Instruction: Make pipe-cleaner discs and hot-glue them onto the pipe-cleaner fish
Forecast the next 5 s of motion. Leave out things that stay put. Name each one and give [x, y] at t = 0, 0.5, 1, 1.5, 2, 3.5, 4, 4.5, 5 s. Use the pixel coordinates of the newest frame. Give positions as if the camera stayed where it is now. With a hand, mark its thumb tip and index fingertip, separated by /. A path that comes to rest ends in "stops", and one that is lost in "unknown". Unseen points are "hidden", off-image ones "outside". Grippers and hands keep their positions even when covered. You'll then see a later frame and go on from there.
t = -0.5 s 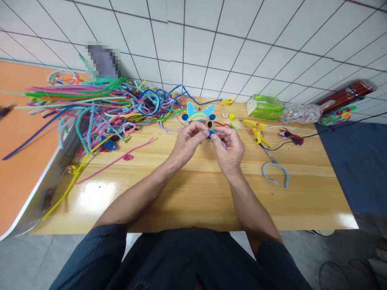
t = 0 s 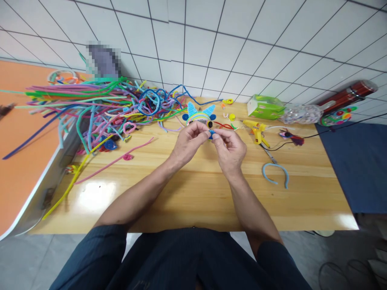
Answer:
blue pipe-cleaner disc: [212, 134] [211, 134] [211, 134] [212, 136] [212, 137] [213, 136] [216, 143] [205, 171] [207, 161]
left hand: [214, 133]/[208, 135] [214, 133]/[205, 136] [213, 131]/[206, 136] [215, 134]/[209, 137] [213, 136]/[209, 140] [221, 141]/[208, 143] [221, 142]/[210, 148] [208, 174]/[202, 173] [205, 160]/[203, 162]
right hand: [214, 135]/[212, 131] [213, 135]/[211, 126] [213, 135]/[209, 131] [214, 135]/[210, 134] [212, 138]/[213, 130] [215, 135]/[215, 134] [217, 141]/[218, 142] [205, 171]/[208, 170] [207, 159]/[209, 157]

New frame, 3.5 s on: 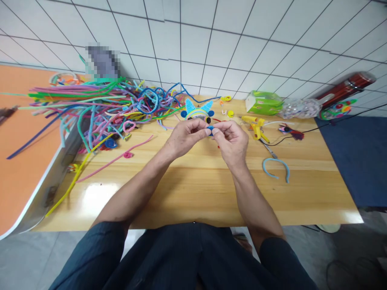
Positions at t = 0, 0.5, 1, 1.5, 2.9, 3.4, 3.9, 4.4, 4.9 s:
blue pipe-cleaner disc: [210, 130] [213, 135] [203, 165] [206, 156] [203, 149] [201, 150] stops
left hand: [217, 133]/[206, 136] [218, 134]/[207, 141] [206, 167]/[200, 167] [204, 155]/[202, 157] [200, 150]/[199, 153] stops
right hand: [213, 128]/[212, 127] [214, 134]/[215, 135] [203, 164]/[207, 164] [205, 154]/[208, 153] [201, 152]/[201, 158] [200, 153]/[201, 158] [203, 149]/[202, 153] [205, 149]/[204, 151] [203, 152]/[201, 152]

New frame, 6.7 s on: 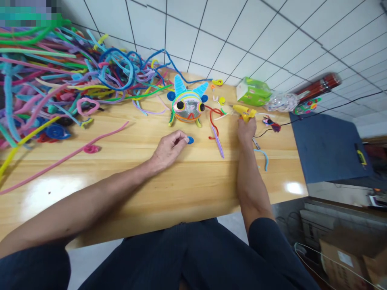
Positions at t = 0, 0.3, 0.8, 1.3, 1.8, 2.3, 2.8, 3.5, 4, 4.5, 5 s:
yellow hot glue gun: [246, 112] [246, 116] [220, 133] [218, 134] [219, 134] [220, 135] [222, 134] [219, 135] [219, 134] [219, 135] [248, 120]
right hand: [242, 119]/[245, 115] [234, 125]/[239, 121] [212, 138]/[217, 134] [213, 139]/[217, 133] [216, 140]/[218, 135] [216, 140]/[218, 136] [217, 140]/[219, 137] [214, 140]/[217, 135] [216, 140]/[219, 137] [215, 141]/[218, 136] [239, 125]/[243, 122]

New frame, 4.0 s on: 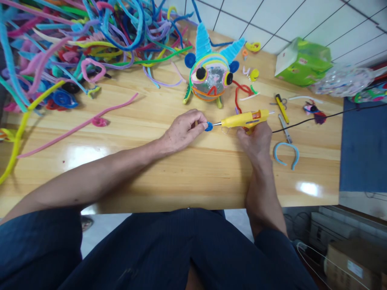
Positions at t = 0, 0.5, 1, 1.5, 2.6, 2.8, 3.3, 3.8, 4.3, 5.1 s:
yellow hot glue gun: [244, 119] [244, 120] [288, 102] hidden [287, 92] stops
left hand: [207, 125]/[205, 129] [208, 128]/[206, 131] [208, 128]/[206, 132] [207, 124]/[204, 129] [207, 117]/[202, 122] [207, 117]/[202, 122] [208, 118]/[203, 122] stops
right hand: [238, 126]/[241, 123] [237, 127]/[241, 121] [272, 109]/[277, 106] unknown

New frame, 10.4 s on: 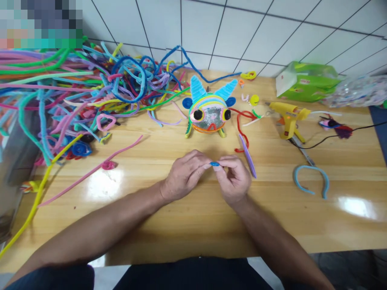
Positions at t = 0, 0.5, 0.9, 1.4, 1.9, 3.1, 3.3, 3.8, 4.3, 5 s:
left hand: [210, 168]/[217, 166] [209, 165]/[214, 165] [210, 163]/[211, 163] stops
right hand: [214, 165]/[214, 165] [214, 164]/[213, 164] [216, 164]/[217, 157] stops

